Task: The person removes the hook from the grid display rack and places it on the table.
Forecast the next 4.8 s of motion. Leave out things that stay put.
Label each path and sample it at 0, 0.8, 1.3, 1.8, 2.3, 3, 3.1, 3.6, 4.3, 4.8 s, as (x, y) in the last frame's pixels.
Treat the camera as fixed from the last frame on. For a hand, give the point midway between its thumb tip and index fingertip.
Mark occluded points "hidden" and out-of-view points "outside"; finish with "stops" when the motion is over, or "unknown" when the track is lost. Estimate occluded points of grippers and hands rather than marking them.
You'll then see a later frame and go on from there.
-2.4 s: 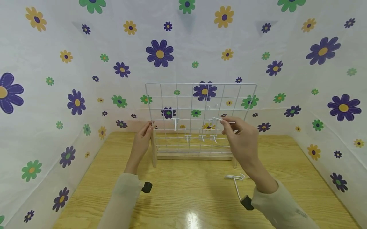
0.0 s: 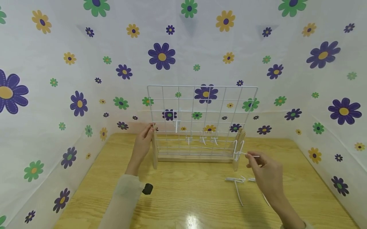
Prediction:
long white wire hook: (241, 153) (239, 162) (231, 168) (223, 173) (218, 178) (212, 180) (211, 180) (212, 181) stops
right hand: (246, 154) (241, 162) (232, 168) (226, 174) (220, 177) (216, 178) (215, 179) (215, 183) (213, 191) (212, 196)

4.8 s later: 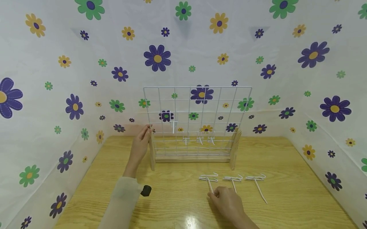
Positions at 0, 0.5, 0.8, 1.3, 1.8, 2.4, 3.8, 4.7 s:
right hand: (210, 195) (210, 195) (210, 196) (210, 197) (209, 191) (203, 169) (181, 137) (171, 131)

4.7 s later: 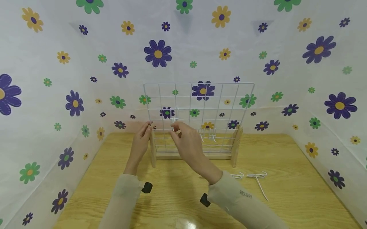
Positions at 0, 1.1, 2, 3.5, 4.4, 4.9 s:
long white wire hook: (174, 122) (177, 114) (188, 114) (220, 129) (221, 148) (216, 158)
right hand: (171, 128) (183, 119) (196, 117) (231, 136) (230, 155) (224, 165)

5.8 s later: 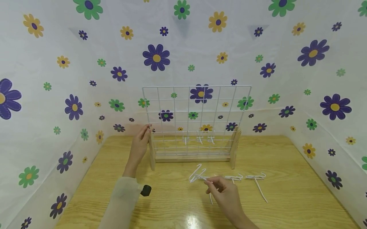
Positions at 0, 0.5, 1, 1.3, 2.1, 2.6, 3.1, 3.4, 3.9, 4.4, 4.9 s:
long white wire hook: (199, 176) (193, 179) (188, 182) (188, 182) stops
right hand: (206, 181) (199, 184) (194, 185) (193, 185) (193, 187) (191, 194) (189, 199) stops

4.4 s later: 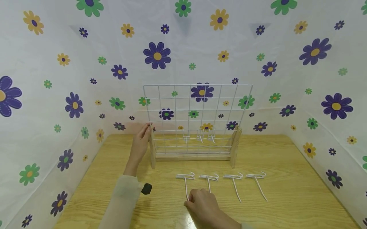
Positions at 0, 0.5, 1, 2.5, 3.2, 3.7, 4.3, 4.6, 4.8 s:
short white wire hook: (212, 138) (212, 138) (212, 138) (212, 138) (212, 136) (213, 133) (216, 130) (217, 129) (220, 130)
right hand: (189, 201) (190, 199) (198, 177) (217, 144) (213, 139) (216, 138) (220, 133) (222, 133) (224, 135)

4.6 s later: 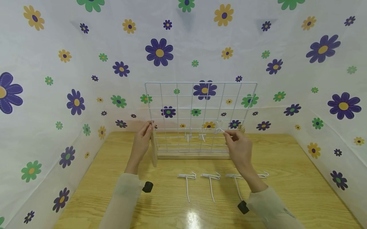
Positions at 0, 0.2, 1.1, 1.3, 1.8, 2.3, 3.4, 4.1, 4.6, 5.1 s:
short white wire hook: (220, 128) (223, 130) (241, 140) (244, 144) (251, 154) (255, 160) (256, 176) (254, 186) (252, 188) (253, 190)
right hand: (224, 133) (227, 134) (247, 146) (249, 150) (256, 158) (259, 165) (258, 180) (256, 188) (254, 189) (256, 194)

